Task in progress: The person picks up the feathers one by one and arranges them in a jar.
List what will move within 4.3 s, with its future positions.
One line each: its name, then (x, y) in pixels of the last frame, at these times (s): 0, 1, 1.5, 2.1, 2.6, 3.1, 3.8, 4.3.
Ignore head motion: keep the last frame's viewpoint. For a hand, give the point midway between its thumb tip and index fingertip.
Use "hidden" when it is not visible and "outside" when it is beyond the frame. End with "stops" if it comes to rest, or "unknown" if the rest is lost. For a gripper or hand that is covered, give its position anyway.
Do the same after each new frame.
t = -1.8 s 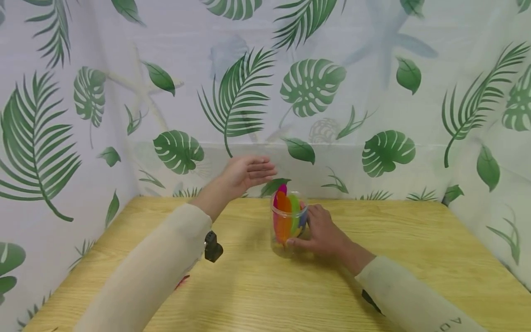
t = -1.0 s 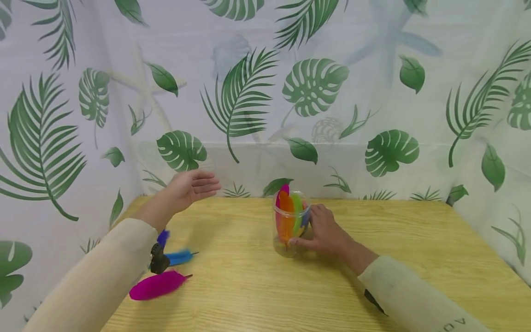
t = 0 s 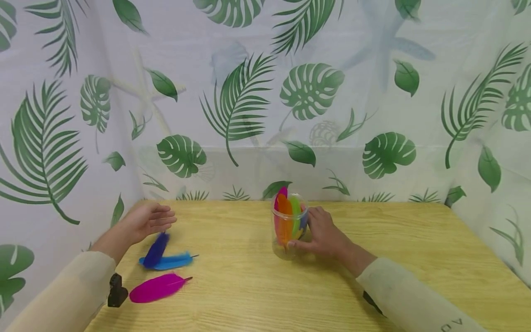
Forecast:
dark blue feather: (156, 250) (158, 249) (159, 249) (150, 246) (155, 234) (187, 222) (185, 217) (183, 218)
left hand: (184, 204) (172, 241) (170, 243) (169, 239) (175, 231) (195, 218) (199, 213) (198, 209)

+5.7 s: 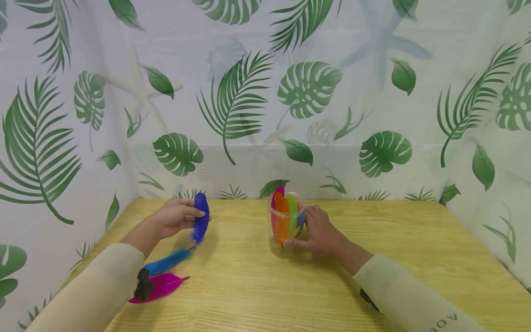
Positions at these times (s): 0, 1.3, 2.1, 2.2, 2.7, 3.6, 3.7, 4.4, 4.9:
dark blue feather: (201, 217) (221, 205) (235, 202) (236, 200) (248, 191) (273, 183) (274, 186) (281, 211) (281, 211)
left hand: (218, 206) (235, 193) (246, 190) (247, 188) (255, 179) (276, 165) (276, 166) (250, 165) (228, 175)

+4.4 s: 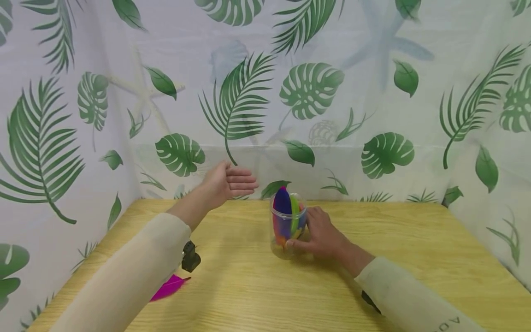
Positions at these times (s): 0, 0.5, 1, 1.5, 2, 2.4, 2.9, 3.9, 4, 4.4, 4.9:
light blue feather: (174, 262) (174, 262) (174, 262) (174, 262) (174, 262) (174, 262) (174, 262) (150, 273) (150, 272) (152, 272) (154, 260)
left hand: (251, 166) (230, 176) (214, 189) (197, 200) (175, 215) (159, 230) (162, 244) (167, 260) (168, 261) (165, 262) (167, 246)

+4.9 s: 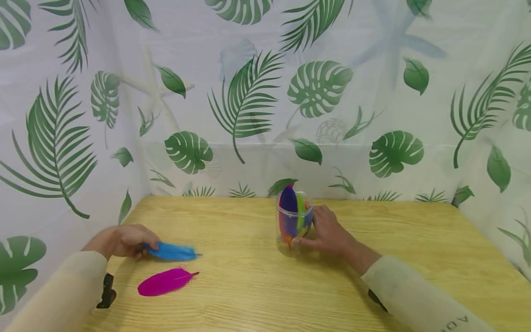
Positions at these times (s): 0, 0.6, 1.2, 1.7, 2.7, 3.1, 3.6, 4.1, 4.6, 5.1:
light blue feather: (171, 252) (173, 229) (173, 223) (191, 218) (220, 207) (241, 196) (260, 178) (282, 184) (288, 210) (288, 210)
left hand: (175, 242) (182, 221) (188, 209) (200, 202) (222, 190) (239, 180) (255, 162) (278, 164) (289, 166) (279, 167)

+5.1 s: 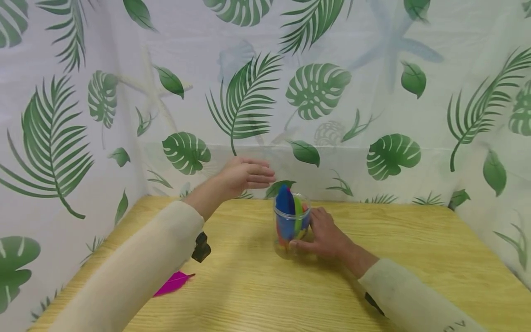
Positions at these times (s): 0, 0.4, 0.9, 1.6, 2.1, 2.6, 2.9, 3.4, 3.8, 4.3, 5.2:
magenta feather: (171, 284) (171, 284) (171, 284) (171, 284) (171, 284) (171, 284) (171, 284) (160, 283) (157, 277) (159, 276) (172, 233)
left hand: (277, 168) (256, 176) (238, 185) (220, 202) (207, 217) (183, 252) (176, 263) (174, 262) (172, 258) (173, 261) (189, 220)

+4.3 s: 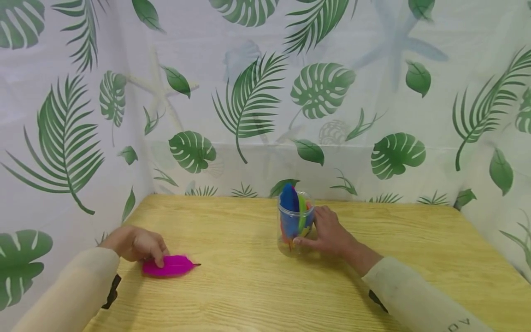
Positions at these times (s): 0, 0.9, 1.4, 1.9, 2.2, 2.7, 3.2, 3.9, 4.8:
magenta feather: (169, 266) (180, 221) (186, 218) (187, 215) (186, 213) (183, 214) (194, 204) (226, 188) (268, 175)
left hand: (179, 257) (194, 218) (196, 216) (199, 215) (198, 210) (197, 201) (204, 190) (236, 177) (273, 164)

